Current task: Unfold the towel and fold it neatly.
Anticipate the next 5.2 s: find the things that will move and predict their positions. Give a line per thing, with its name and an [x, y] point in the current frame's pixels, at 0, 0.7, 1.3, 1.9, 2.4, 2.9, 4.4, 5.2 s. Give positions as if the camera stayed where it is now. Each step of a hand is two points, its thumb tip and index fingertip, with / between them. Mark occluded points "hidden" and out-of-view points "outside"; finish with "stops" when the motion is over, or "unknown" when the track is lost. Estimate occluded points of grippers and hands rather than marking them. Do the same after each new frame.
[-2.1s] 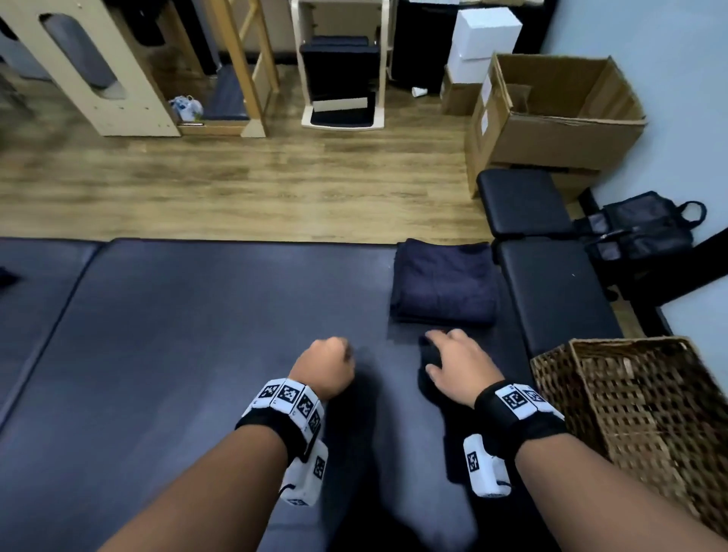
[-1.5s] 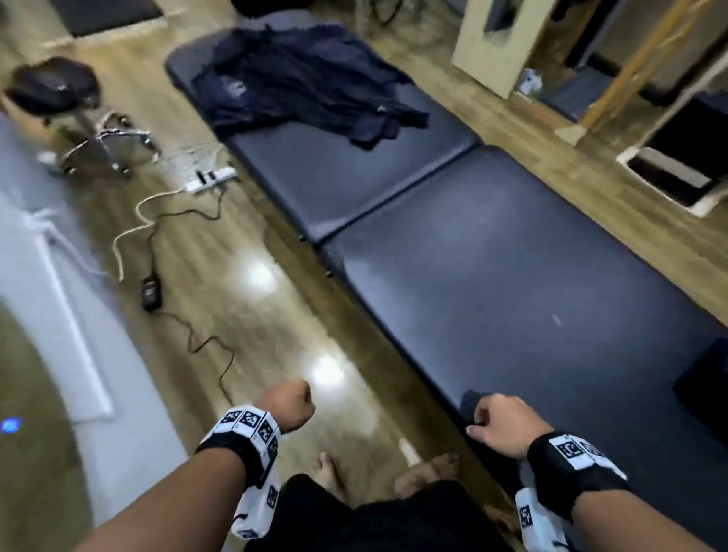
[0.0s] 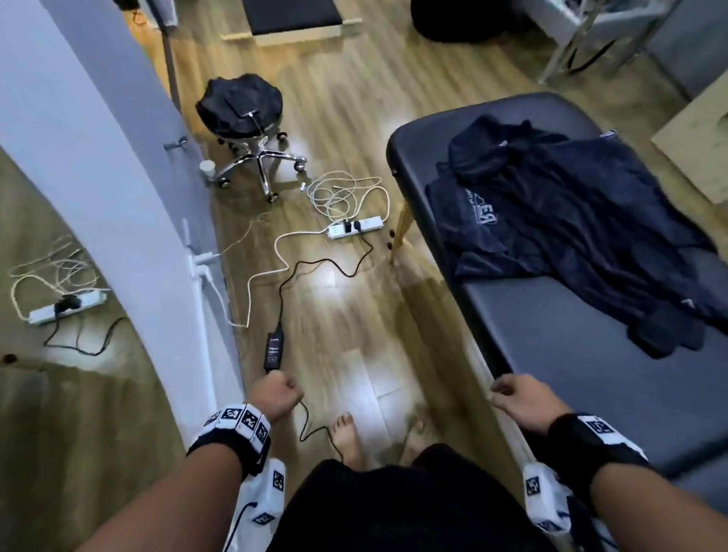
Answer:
navy towel with white logo: [591, 245] [591, 245] [581, 233] [619, 234] [623, 270] [708, 379] outside outside
left hand: [295, 401]/[288, 414] [477, 235]/[472, 238] [522, 215]/[541, 200] [615, 216]/[612, 216] [586, 241]/[596, 233] outside outside outside
right hand: [488, 403]/[489, 402] [574, 279]/[579, 275] [556, 268]/[557, 270] [591, 236]/[602, 230] [704, 289]/[713, 280] outside outside unknown

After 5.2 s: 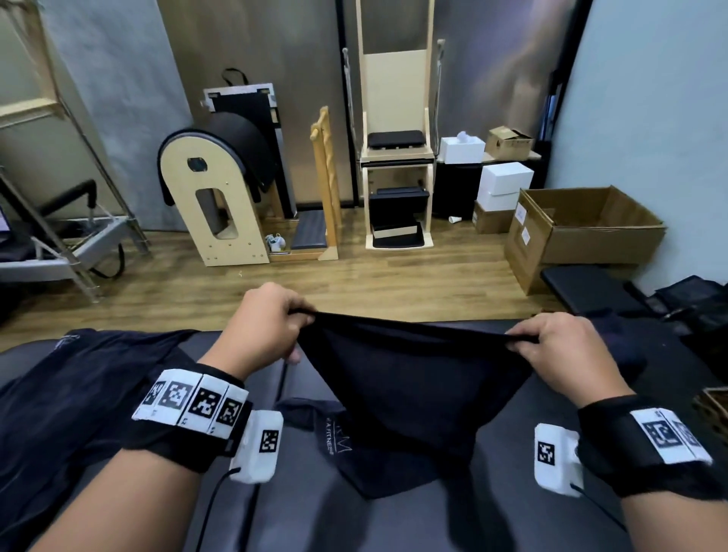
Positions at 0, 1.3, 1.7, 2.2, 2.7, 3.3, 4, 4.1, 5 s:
navy towel with white logo: [404, 393] [406, 293] [443, 412] [456, 481] [429, 403] [431, 392] [426, 392] [426, 386] [403, 371]
left hand: [306, 317]/[317, 320] [313, 297]/[321, 290] [347, 473]/[351, 479] [364, 502]/[366, 525] [357, 343]/[357, 349] [361, 332]/[358, 335] [365, 334]/[359, 333] [362, 328]/[355, 323] [326, 418]/[340, 417]
right hand: [510, 346]/[503, 341] [517, 310]/[505, 299] [559, 484]/[540, 484] [590, 524]/[586, 539] [512, 352]/[507, 354] [476, 324]/[474, 324] [467, 327]/[464, 323] [471, 319]/[466, 315] [508, 416]/[494, 410]

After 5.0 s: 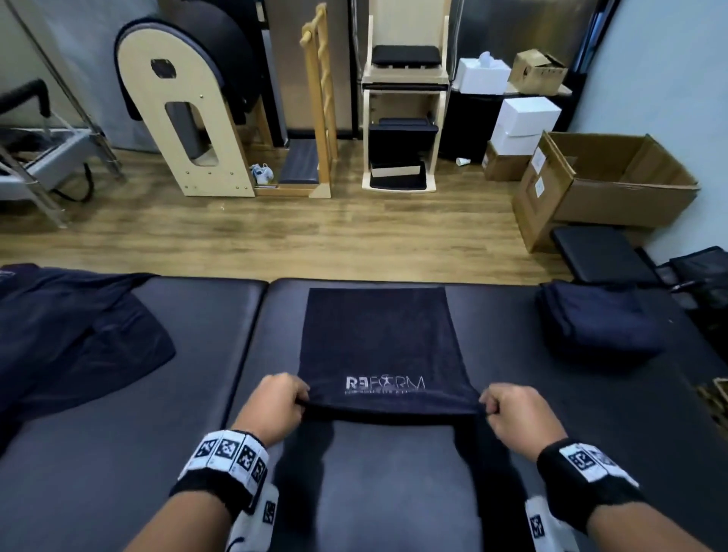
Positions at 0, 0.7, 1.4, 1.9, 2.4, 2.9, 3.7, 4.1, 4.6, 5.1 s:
navy towel with white logo: [384, 353] [381, 435] [381, 426] [422, 461] [432, 475] [439, 446] [437, 408] [435, 405] [455, 407] [602, 340]
left hand: [288, 402]/[305, 401] [287, 414]/[291, 417] [302, 411]/[306, 404] [374, 536]/[364, 526] outside [381, 521]/[383, 504] [412, 394]/[393, 391] [414, 386]/[391, 385] [435, 398]/[418, 399] [566, 326]/[555, 324]
right hand: [503, 414]/[487, 407] [472, 390]/[472, 388] [438, 453]/[437, 429] [427, 492]/[421, 469] outside [456, 528]/[457, 510] [473, 407]/[492, 409] [479, 388]/[491, 412] [491, 409]/[496, 414] [630, 328]/[631, 332]

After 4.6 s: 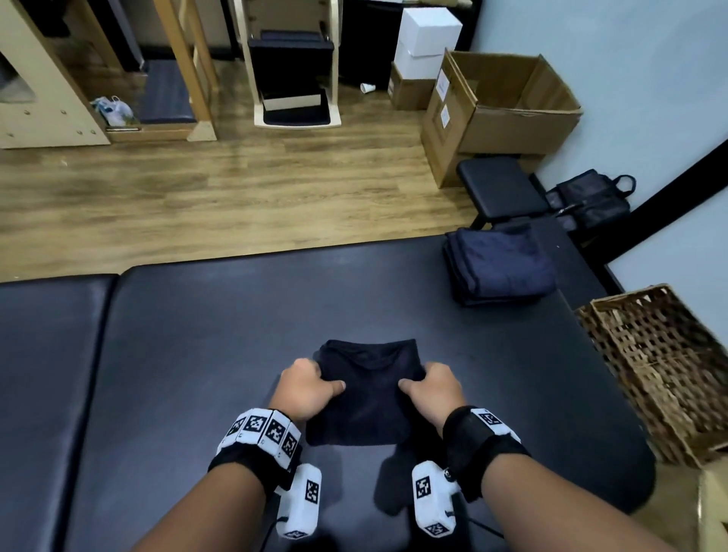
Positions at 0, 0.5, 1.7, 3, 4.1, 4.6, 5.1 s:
navy towel with white logo: [364, 390] [482, 298] [491, 253] stops
left hand: [342, 385]/[323, 391] [471, 284]/[460, 285] [467, 312]/[460, 317] outside outside outside outside
right hand: [402, 383]/[408, 386] [529, 276]/[530, 278] [542, 280]/[531, 252] outside outside outside outside

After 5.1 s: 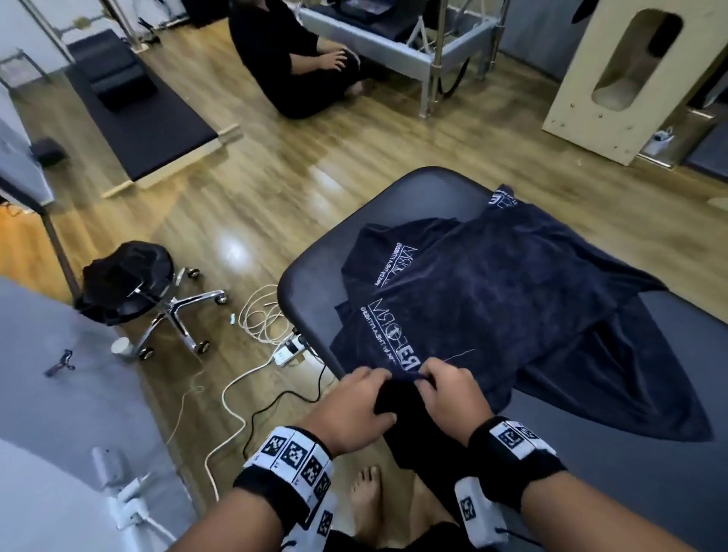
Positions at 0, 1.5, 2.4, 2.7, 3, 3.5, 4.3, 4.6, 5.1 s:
navy towel with white logo: [489, 302] outside outside outside outside outside outside outside outside
left hand: [395, 417]/[394, 380] outside outside outside unknown
right hand: [419, 383]/[421, 383] outside outside unknown

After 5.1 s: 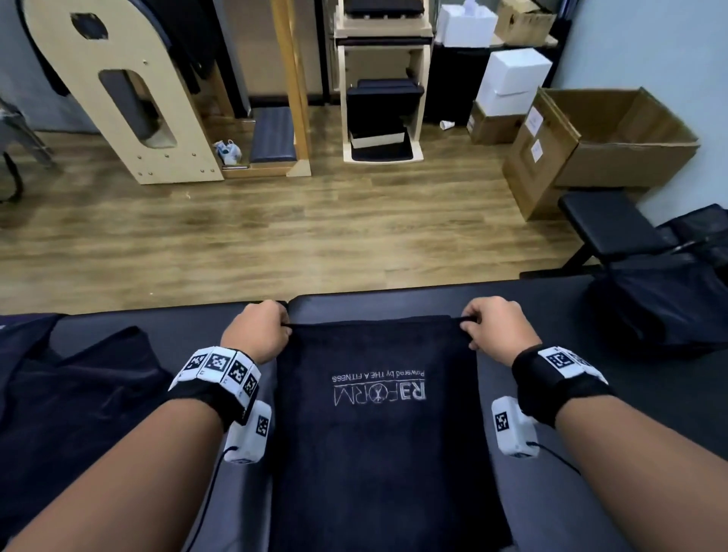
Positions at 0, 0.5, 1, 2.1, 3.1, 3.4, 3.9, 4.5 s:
navy towel with white logo: [381, 432] [381, 417] [379, 427] [428, 535] [397, 481] [426, 498] [463, 535] [469, 512]
left hand: [284, 330]/[284, 336] [300, 333]/[301, 327] [295, 331]/[300, 333] outside [316, 487]/[311, 471] [358, 547]/[335, 540] outside outside
right hand: [471, 324]/[465, 329] [441, 329]/[440, 326] [456, 335]/[447, 335] outside [493, 496]/[481, 483] [481, 510]/[478, 495] outside outside

